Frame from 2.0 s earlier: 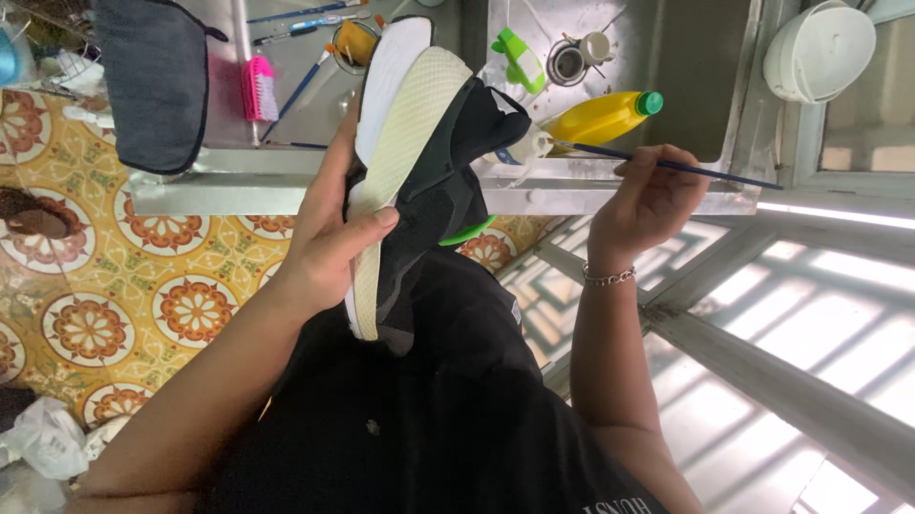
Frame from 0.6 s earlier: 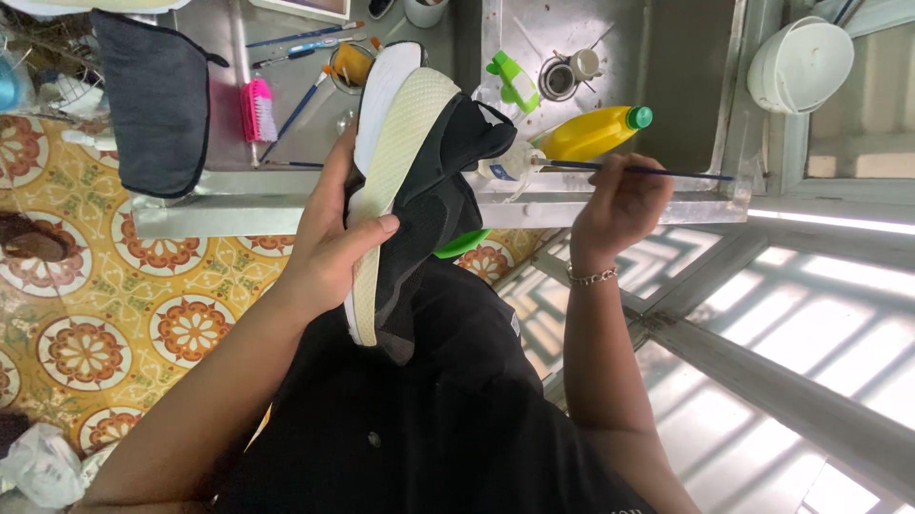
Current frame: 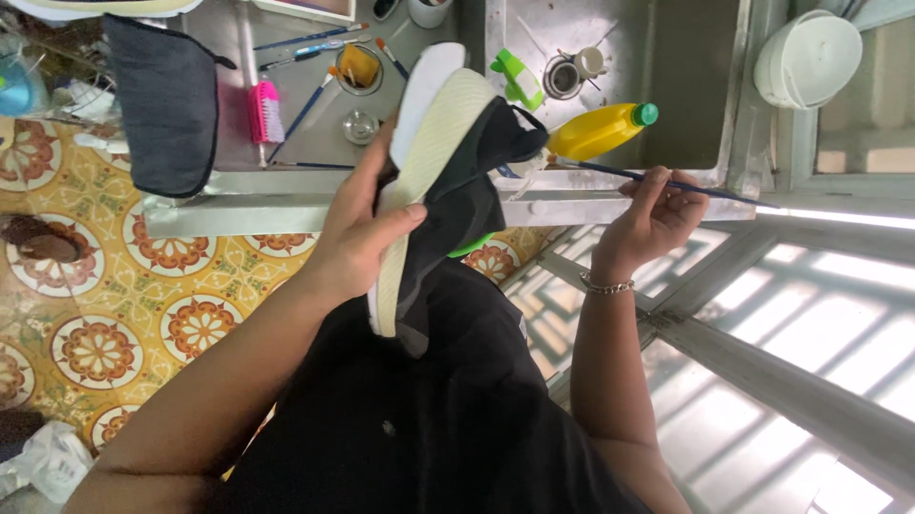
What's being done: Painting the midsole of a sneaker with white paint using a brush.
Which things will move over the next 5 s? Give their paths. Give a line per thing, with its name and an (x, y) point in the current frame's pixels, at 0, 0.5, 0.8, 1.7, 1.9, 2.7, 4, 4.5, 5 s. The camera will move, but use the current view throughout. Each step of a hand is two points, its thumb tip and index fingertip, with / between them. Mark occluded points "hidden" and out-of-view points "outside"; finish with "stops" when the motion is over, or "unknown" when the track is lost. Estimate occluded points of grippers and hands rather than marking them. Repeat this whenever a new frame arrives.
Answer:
black sneaker with cream and white sole: (443, 193) (451, 189) (461, 189) (476, 199) (477, 195) (483, 198) (482, 195) (460, 194) (455, 206)
long blue-handled paintbrush: (661, 181) (654, 191) (732, 202) (662, 217) (654, 240) (690, 214) (622, 324) (643, 305) (710, 284)
left hand: (414, 213)/(402, 109) (418, 208)/(413, 111) (433, 209)/(431, 113) (452, 215)/(455, 114) (452, 215)/(453, 117) (456, 219)/(463, 119) (455, 211)/(458, 116) (416, 185)/(446, 118) (394, 186)/(439, 132)
right hand: (665, 174)/(671, 179) (678, 188)/(677, 194) (791, 224)/(771, 227) (701, 197)/(735, 210) (688, 223)/(722, 227) (743, 204)/(773, 211) (619, 307)/(665, 324) (691, 323)/(725, 322) (770, 317)/(755, 325)

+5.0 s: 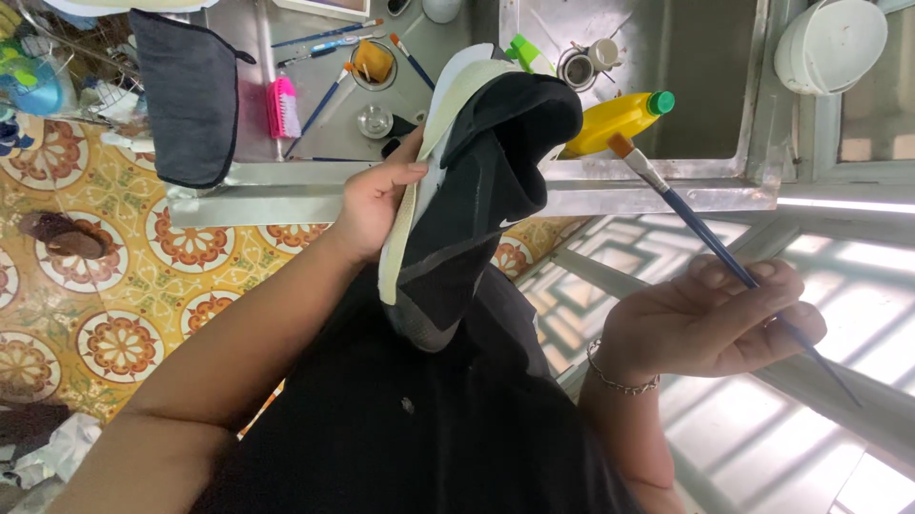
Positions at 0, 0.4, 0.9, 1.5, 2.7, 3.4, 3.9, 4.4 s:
black sneaker with cream and white sole: (472, 188) (459, 162) (449, 162) (451, 157) (492, 177) (491, 179) (480, 176) (466, 178)
long blue-handled paintbrush: (729, 261) (713, 253) (705, 215) (628, 170) (630, 160) (635, 166) (643, 164) (719, 211)
left hand: (412, 167)/(457, 117) (412, 168)/(427, 83) (399, 187)/(416, 84) (397, 189)/(410, 82) (432, 194)/(451, 151) (420, 220)/(446, 179) (410, 228)/(439, 177) (394, 239)/(423, 182)
right hand: (792, 293)/(776, 302) (765, 281)/(756, 289) (729, 214)/(732, 221) (573, 211)/(585, 181) (485, 238)/(523, 230) (499, 246)/(536, 233) (556, 223)/(581, 203) (742, 223)/(731, 165)

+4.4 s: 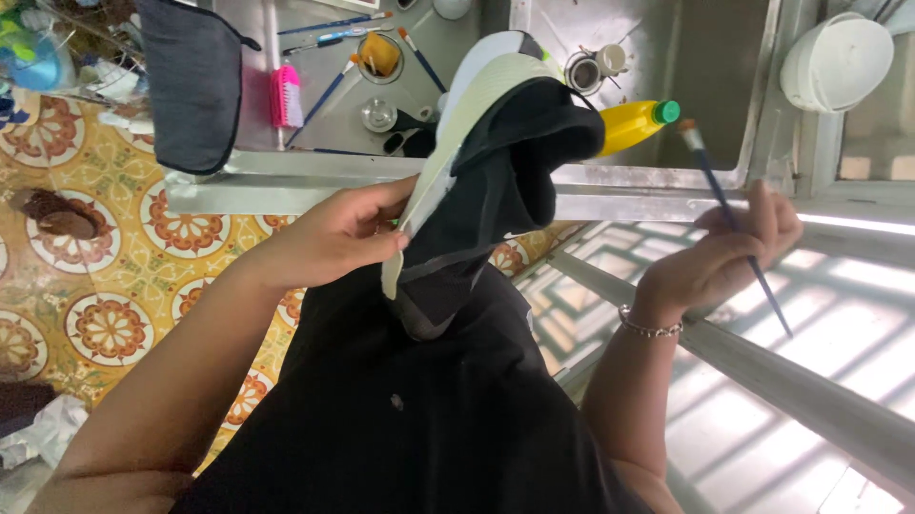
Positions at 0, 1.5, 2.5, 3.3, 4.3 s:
black sneaker with cream and white sole: (483, 183) (458, 183) (473, 186) (496, 202) (498, 201)
long blue-handled paintbrush: (735, 228) (606, 144) (695, 182) (687, 219) (595, 243)
left hand: (408, 241)/(440, 183) (380, 234)/(399, 191) (397, 225)/(422, 187) (427, 224)/(457, 193) (426, 232)/(464, 193)
right hand: (758, 242)/(749, 183) (589, 137)/(607, 133) (699, 166)/(721, 172) (771, 210)/(777, 220) (542, 206)/(583, 211)

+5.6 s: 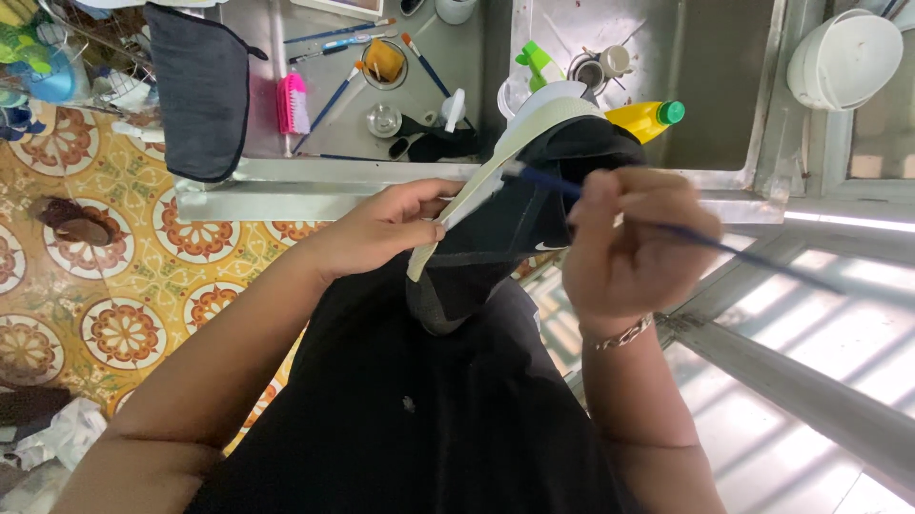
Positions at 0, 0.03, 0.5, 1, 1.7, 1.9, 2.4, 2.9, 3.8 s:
black sneaker with cream and white sole: (512, 203) (512, 202) (513, 201) (516, 200) (521, 201) (523, 202) (523, 201) (512, 191) (455, 259)
long blue-handled paintbrush: (661, 226) (655, 232) (602, 274) (633, 232) (628, 237) (635, 232) (652, 222) (847, 247) (591, 267)
left hand: (441, 237)/(478, 193) (440, 237)/(477, 193) (444, 241)/(480, 192) (440, 248)/(482, 191) (443, 252)/(483, 192) (445, 252)/(485, 192) (448, 253)/(485, 191) (436, 246)/(474, 182) (437, 197)/(506, 153)
right hand: (611, 179)/(657, 192) (598, 187)/(644, 197) (546, 237)/(589, 248) (576, 212)/(615, 220) (577, 215)/(618, 225) (580, 204)/(620, 218) (590, 205)/(629, 216) (870, 284)/(870, 286) (542, 323)/(570, 192)

